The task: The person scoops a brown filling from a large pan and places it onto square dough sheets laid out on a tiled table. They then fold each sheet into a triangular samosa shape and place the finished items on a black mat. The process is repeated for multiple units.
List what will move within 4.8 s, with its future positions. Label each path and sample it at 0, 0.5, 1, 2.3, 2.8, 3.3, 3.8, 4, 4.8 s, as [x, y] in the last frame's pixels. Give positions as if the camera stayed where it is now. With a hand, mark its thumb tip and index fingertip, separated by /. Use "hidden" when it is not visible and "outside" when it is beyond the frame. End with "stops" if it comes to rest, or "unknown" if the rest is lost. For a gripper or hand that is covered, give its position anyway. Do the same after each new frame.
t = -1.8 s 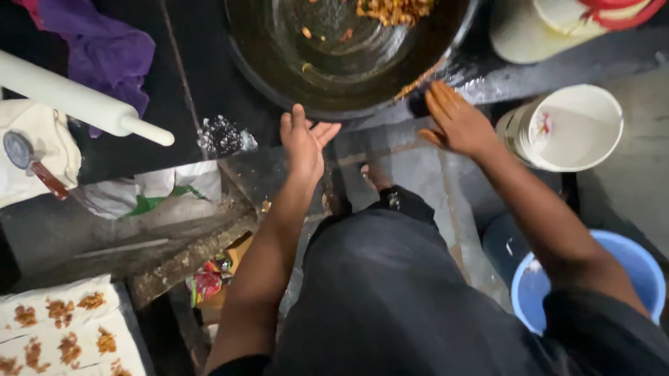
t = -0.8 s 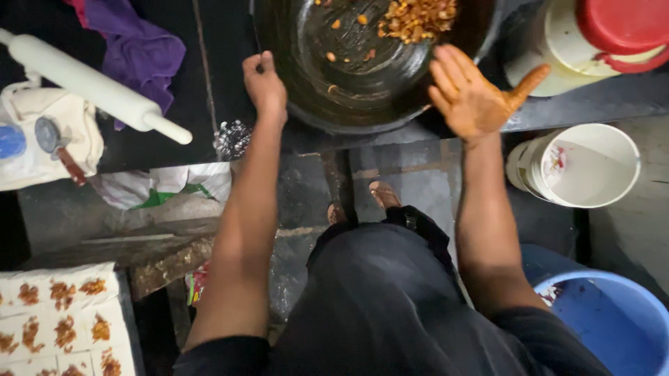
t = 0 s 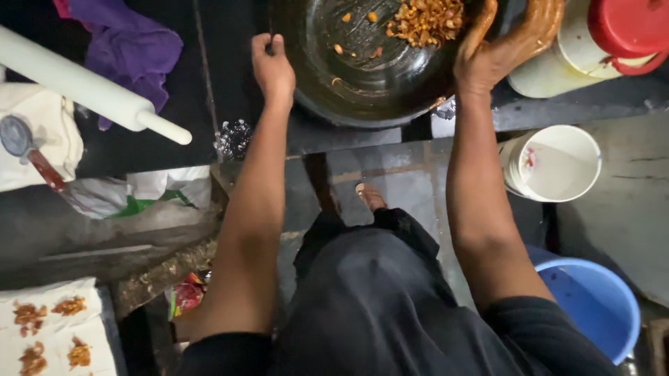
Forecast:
large dark pan with filling: [380, 47] [395, 33] [406, 34] [384, 44] hidden hidden hidden hidden hidden
left hand: [276, 23]/[268, 25] [289, 15]/[279, 17] [295, 13]/[284, 13] [314, 318]/[305, 321] outside outside outside outside outside
right hand: outside [513, 83]/[528, 33] [393, 156]/[411, 109] [444, 143]/[466, 84] [332, 216]/[321, 199] [303, 293]/[300, 273] outside outside outside

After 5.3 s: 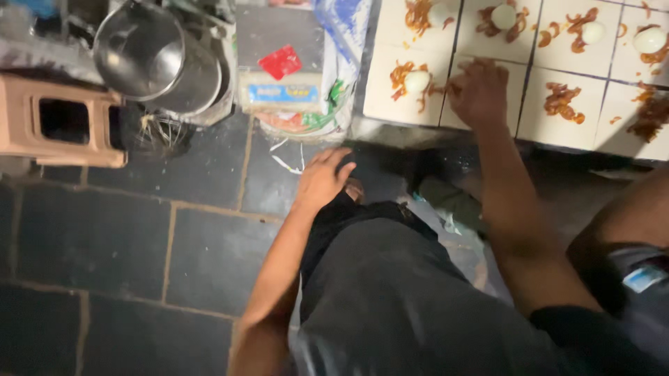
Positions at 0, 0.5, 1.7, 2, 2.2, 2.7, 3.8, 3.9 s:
dough square with egg and filling: [409, 84] [407, 89] [403, 88] [402, 97] [401, 94] [396, 87] [375, 108] [375, 113]
left hand: [349, 168]/[347, 154] [361, 130]/[373, 125] [401, 101]/[411, 72] [398, 100]/[411, 67] [398, 103]/[412, 60] [406, 104]/[414, 58] [365, 123]/[361, 90] [365, 122]/[361, 89]
right hand: [445, 88]/[456, 87] [454, 104]/[459, 96] [416, 116]/[417, 107] [431, 148]/[429, 135] [426, 133]/[423, 120] [418, 84]/[419, 80] [398, 108]/[403, 96] [414, 101]/[422, 90]

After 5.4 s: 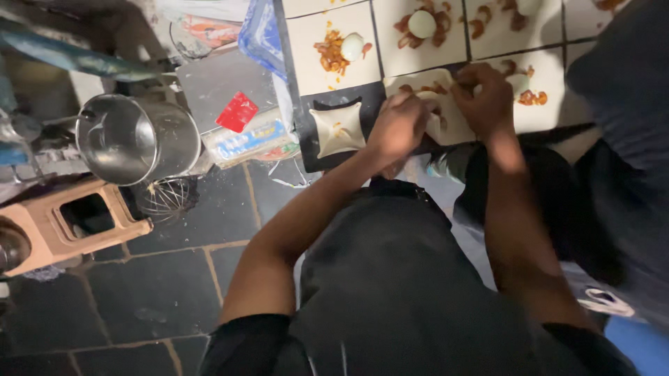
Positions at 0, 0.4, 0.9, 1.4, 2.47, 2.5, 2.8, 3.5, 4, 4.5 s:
dough square with egg and filling: [431, 108] [431, 108] [437, 109] [435, 109] [421, 120] stops
left hand: [420, 122]/[431, 101] [429, 104]/[423, 56] [437, 108]/[442, 66] [446, 125]/[456, 81] [418, 128]/[403, 92] [418, 128]/[403, 91] [399, 114]/[404, 89] [429, 5]/outside [439, 24]/outside [430, 41]/outside
right hand: [453, 88]/[459, 78] [441, 117]/[446, 98] [473, 141]/[464, 125] [453, 113]/[451, 108] [437, 132]/[428, 118] [436, 130]/[429, 116] [460, 12]/[466, 7] [437, 30]/[434, 23] [468, 54]/[466, 49] [441, 36]/[435, 25]

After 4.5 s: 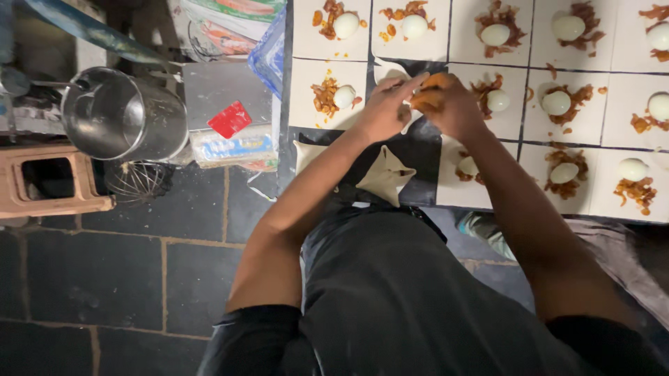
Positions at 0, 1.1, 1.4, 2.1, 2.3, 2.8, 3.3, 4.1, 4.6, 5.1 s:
dough square with egg and filling: [400, 92] [397, 115] stops
left hand: [410, 110]/[426, 70] [393, 118]/[384, 81] [392, 128]/[382, 97] [377, 174]/[375, 172] [383, 180]/[376, 172] [294, 139]/[304, 128] [308, 119]/[316, 107] [346, 86]/[349, 54] [349, 88]/[347, 58] [339, 101]/[331, 50]
right hand: [421, 109]/[417, 98] [402, 123]/[407, 109] [408, 170]/[403, 154] [396, 183]/[393, 178] [395, 183]/[395, 176] [386, 106]/[390, 95] [369, 78]/[377, 73] [348, 96]/[357, 91] [379, 133]/[375, 126] [342, 90]/[344, 80]

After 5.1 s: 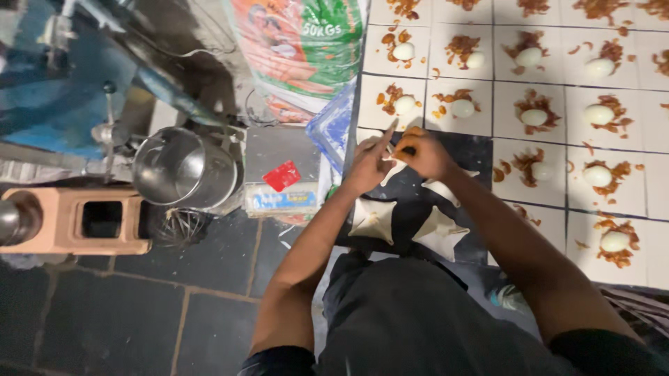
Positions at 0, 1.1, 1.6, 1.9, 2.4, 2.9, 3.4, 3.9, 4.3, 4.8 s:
dough square with egg and filling: [388, 159] [377, 178] [386, 178] stops
dough square with egg and filling: [460, 107] [460, 107] [460, 107] [459, 104] [467, 102] [470, 103] [472, 126] [476, 136] [474, 144] [490, 137]
left hand: [393, 166]/[392, 126] [371, 181]/[358, 151] [399, 156]/[406, 147] [424, 136]/[427, 124] [454, 103]/[459, 74] [459, 115]/[472, 87] [446, 145]/[474, 127] [458, 152]/[459, 124] [449, 142]/[442, 115] [457, 149]/[454, 113]
right hand: [396, 157]/[398, 150] [382, 181]/[383, 178] [485, 89]/[491, 90] [478, 94]/[485, 92] [457, 113]/[467, 101] [477, 124]/[476, 122] [467, 117]/[471, 114] [470, 138]/[470, 133] [464, 147]/[466, 141] [460, 108]/[462, 100]

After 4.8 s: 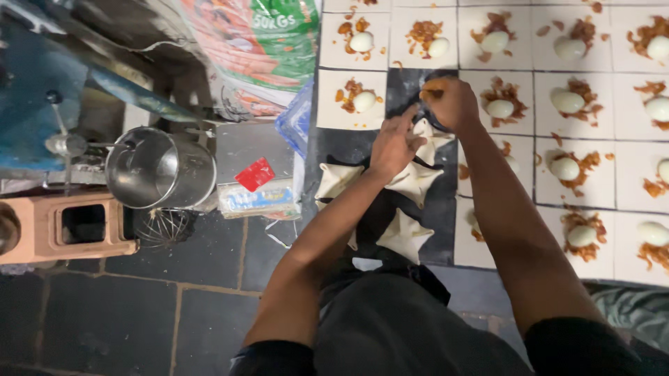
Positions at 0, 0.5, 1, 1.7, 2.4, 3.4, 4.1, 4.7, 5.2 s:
dough square with egg and filling: [351, 99] [358, 101] [358, 101] [361, 104] [361, 106] [347, 124] stops
dough square with egg and filling: [502, 163] [502, 163] [502, 163] [502, 163] [502, 163] [502, 163] [502, 163] [513, 172] [521, 175]
left hand: [419, 141]/[413, 104] [314, 135]/[327, 122] [332, 127]/[339, 118] [372, 79]/[363, 48] [369, 115]/[375, 73] [347, 125]/[337, 94] [462, 194]/[462, 187] [446, 195]/[455, 187] [482, 176]/[491, 163]
right hand: [422, 96]/[425, 88] [389, 84]/[392, 79] [376, 109]/[386, 94] [372, 99]/[373, 96] [374, 106]/[372, 102] [366, 138]/[357, 127] [547, 150]/[550, 141] [511, 155]/[506, 149] [519, 144]/[520, 141]

